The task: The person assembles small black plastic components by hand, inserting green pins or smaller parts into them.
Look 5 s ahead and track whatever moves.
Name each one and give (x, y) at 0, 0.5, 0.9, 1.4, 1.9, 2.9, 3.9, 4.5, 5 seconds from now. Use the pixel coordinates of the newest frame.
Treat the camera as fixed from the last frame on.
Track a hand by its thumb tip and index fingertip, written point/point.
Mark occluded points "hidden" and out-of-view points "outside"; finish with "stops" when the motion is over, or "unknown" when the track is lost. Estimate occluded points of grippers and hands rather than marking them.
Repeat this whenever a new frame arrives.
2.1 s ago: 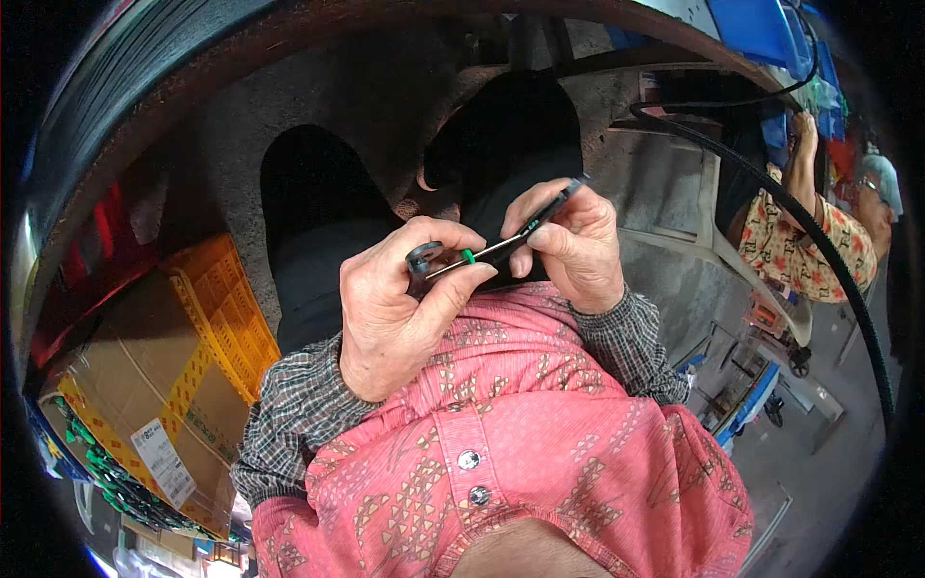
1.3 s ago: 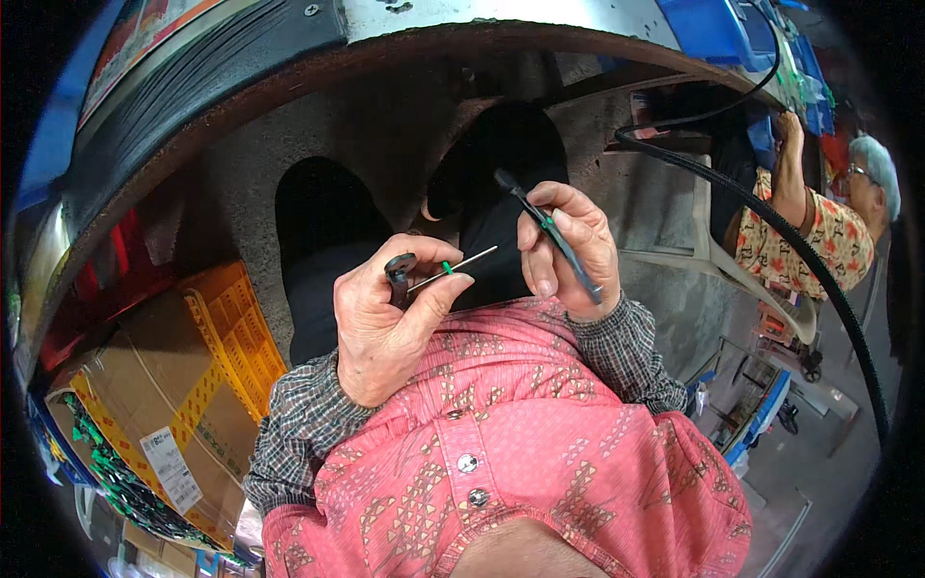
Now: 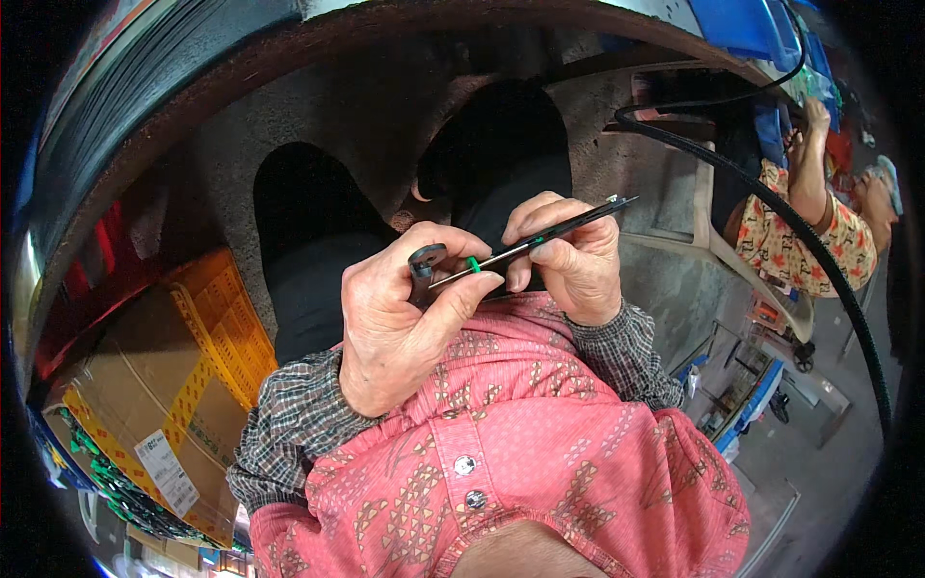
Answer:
black plastic compass leg with white lettering: (422, 276) (426, 269) (422, 270) (429, 286) (454, 335) (396, 291) (363, 277) (368, 281) (408, 300)
black plastic compass leg with green pin: (556, 231) (553, 231) (547, 239) (532, 241) (505, 243) (503, 259) (466, 244) (461, 235) (446, 193)
threaded metal rod with green thumbwheel: (474, 266) (477, 259) (473, 261) (471, 274) (486, 279) (443, 281) (412, 259) (424, 270) (426, 248)
left hand: (489, 284)/(481, 256) (495, 277)/(487, 249) (492, 280)/(485, 253) (481, 289)/(472, 260) (468, 310)/(472, 289) (453, 296)/(446, 269) (425, 275)/(417, 247) (392, 261)/(423, 241) (407, 260)/(414, 181)
right hand: (539, 251)/(528, 234) (529, 251)/(518, 235) (525, 253)/(513, 236) (517, 264)/(506, 246) (508, 272)/(495, 264) (494, 261)/(476, 235) (474, 265)/(464, 253) (469, 250)/(456, 243) (431, 319)/(462, 166)

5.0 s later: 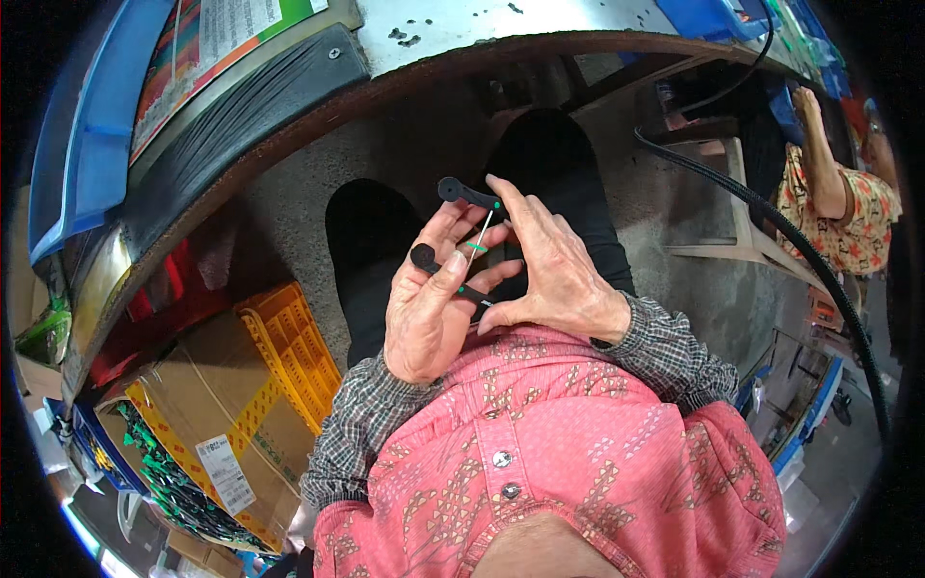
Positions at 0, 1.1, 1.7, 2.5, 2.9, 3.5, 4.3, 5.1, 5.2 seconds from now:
black plastic compass leg with white lettering: (464, 290) (462, 288) (460, 292) (456, 294) (455, 291) (456, 289) (449, 273) (437, 287) (436, 287)
black plastic compass leg with green pin: (488, 204) (483, 203) (479, 209) (475, 217) (471, 226) (468, 257) (473, 246) (463, 268) (461, 268)
threaded metal rod with green thumbwheel: (476, 247) (473, 245) (469, 251) (465, 256) (463, 259) (460, 272) (457, 255) (448, 273) (445, 274)
left hand: (461, 253)/(462, 198) (465, 243)/(436, 166) (450, 228)/(436, 182) (425, 214)/(432, 189) (409, 215)/(431, 205) (387, 225)/(431, 241) (437, 253)/(431, 230) (419, 240)/(435, 241) (419, 237)/(435, 241)
right hand: (486, 313)/(499, 182) (492, 289)/(490, 192) (488, 298)/(487, 200) (481, 297)/(481, 210) (482, 297)/(478, 221) (481, 299)/(473, 255) (480, 271)/(475, 247) (469, 281)/(465, 281) (467, 281)/(461, 282)

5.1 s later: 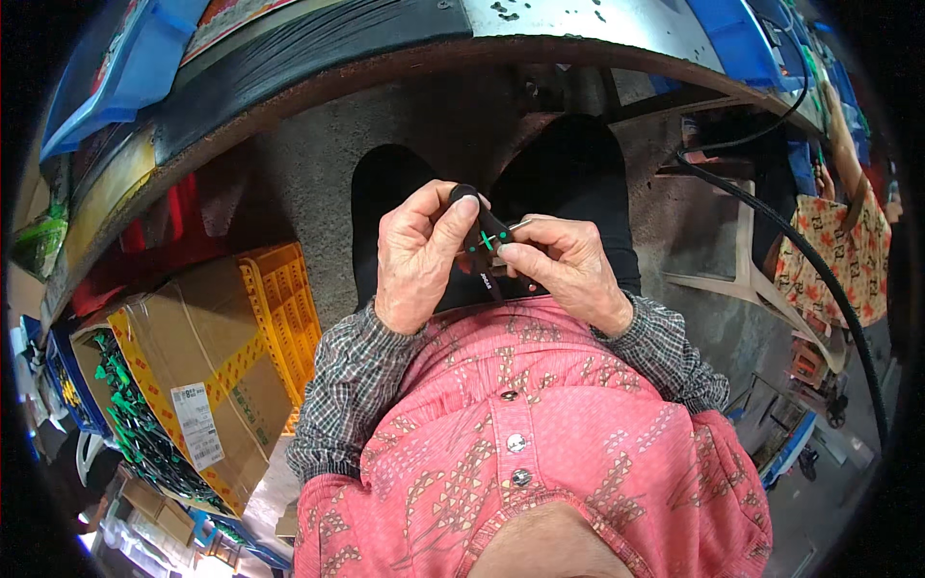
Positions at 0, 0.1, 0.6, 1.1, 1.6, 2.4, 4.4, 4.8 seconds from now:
left hand: (469, 201)/(481, 208) (469, 199)/(480, 208) (473, 200)/(485, 211) (473, 199)/(486, 212) (474, 200)/(488, 212) (473, 201)/(488, 210) (483, 267)/(485, 262) (475, 270)/(477, 265)
right hand: (506, 253)/(499, 254) (505, 252)/(496, 254) (490, 244)/(486, 247) (484, 254)/(484, 250) (485, 248)/(483, 247) (486, 255)/(485, 250) (494, 253)/(492, 243) (502, 257)/(500, 247)

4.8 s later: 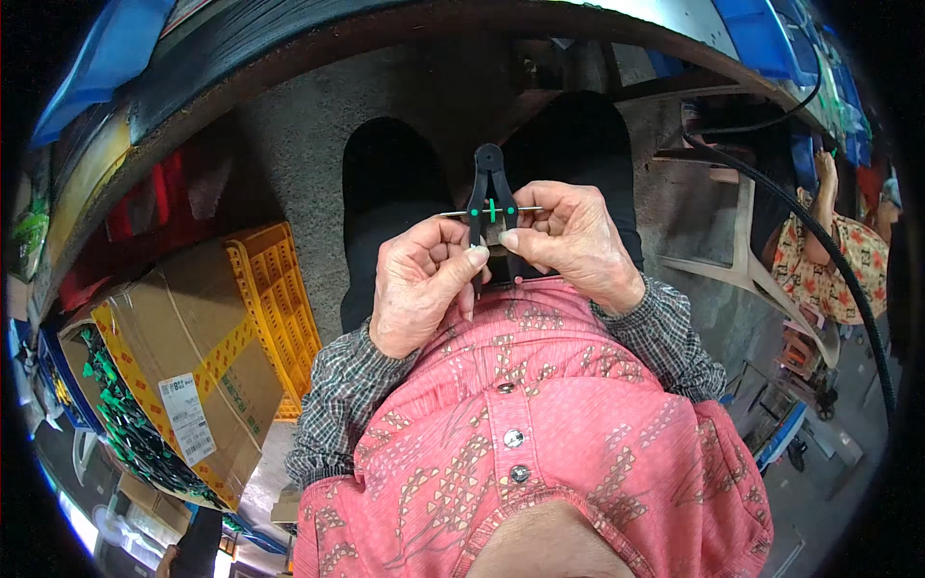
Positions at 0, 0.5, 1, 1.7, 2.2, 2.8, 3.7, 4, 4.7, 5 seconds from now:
black plastic compass leg with white lettering: (476, 220) (463, 215) (459, 209) (459, 229) (455, 237) (465, 240) stops
black plastic compass leg with green pin: (512, 217) (509, 209) (504, 211) (500, 216) (498, 223) (501, 227) (494, 229) (491, 231) stops
threaded metal rod with green thumbwheel: (493, 211) (484, 204) (482, 208) (479, 217) (474, 222) stops
left hand: (478, 250)/(480, 245) (469, 252)/(469, 241) (462, 211)/(455, 183) (466, 196)/(464, 178) (460, 172)/(466, 188) (467, 176)/(473, 193) (460, 174)/(470, 185) stops
right hand: (508, 237)/(505, 226) (505, 234)/(503, 220) (504, 234)/(499, 222) (502, 237)/(496, 227) (491, 238)/(493, 233) (484, 232)/(490, 229) (475, 233)/(486, 236) (475, 226)/(490, 234) (473, 220)/(484, 231) (470, 230)/(481, 232)

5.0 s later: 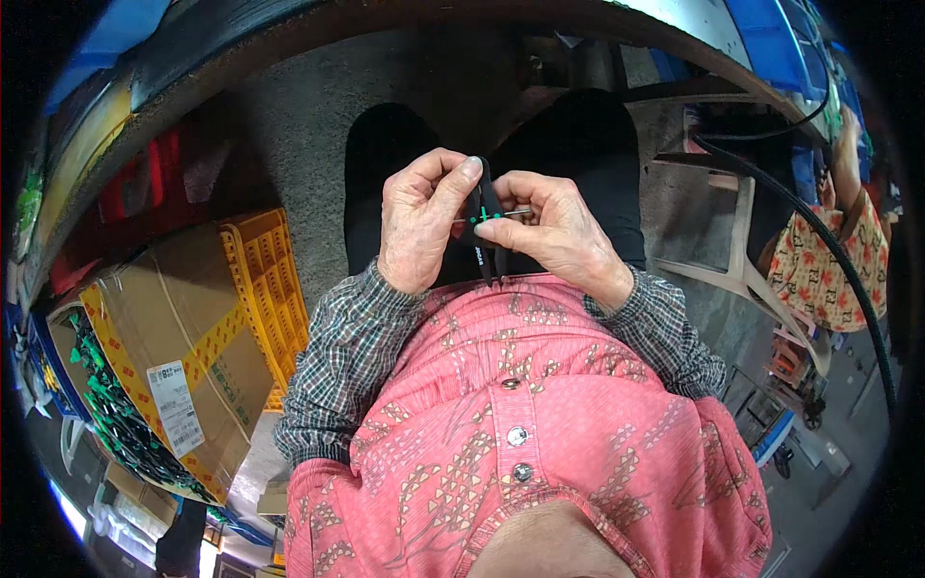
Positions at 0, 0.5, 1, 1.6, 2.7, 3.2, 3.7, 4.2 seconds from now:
black plastic compass leg with white lettering: (474, 227) (473, 226) (467, 222) (473, 210) (452, 216) (456, 206) (471, 209) (475, 202)
black plastic compass leg with green pin: (496, 221) (494, 220) (489, 216) (495, 206) (512, 214) (508, 213) (521, 210) (517, 200)
left hand: (473, 165)/(480, 177) (471, 162)/(478, 178) (463, 159)/(472, 172) (470, 228)/(473, 217) (451, 248)/(449, 231) (469, 217)/(466, 194) (480, 216)/(476, 187) (476, 218)/(472, 196)
right hand: (481, 220)/(490, 222) (483, 233)/(482, 216) (484, 239)/(484, 221) (489, 217)/(487, 219) (504, 226)/(507, 234) (499, 228)/(497, 228) (491, 225)/(488, 205) (493, 215)/(486, 201)

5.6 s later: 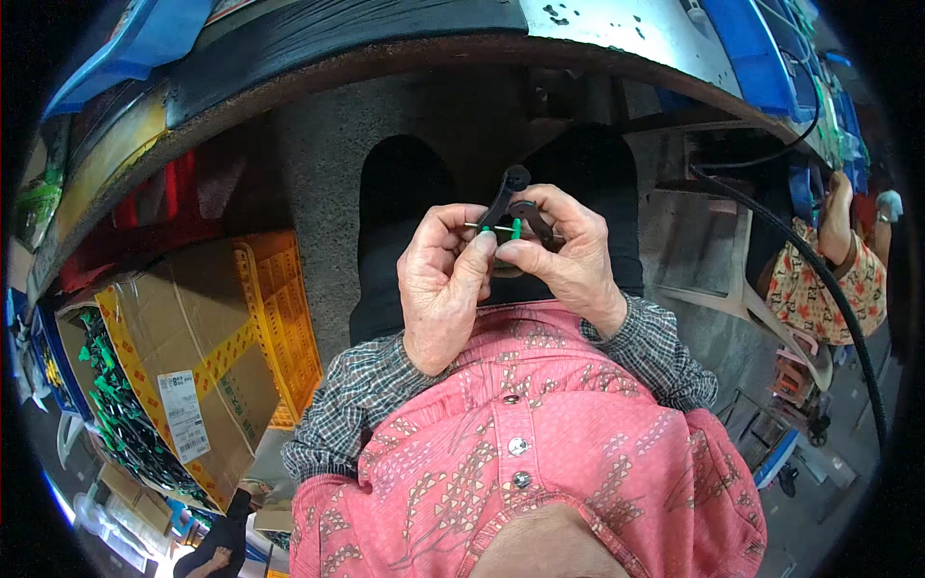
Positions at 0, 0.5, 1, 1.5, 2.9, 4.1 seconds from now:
right hand: (508, 227)/(509, 225) (510, 229)/(512, 218) (510, 231)/(511, 219) (511, 231)/(513, 221) (514, 237)/(515, 222) (525, 241)/(522, 228)

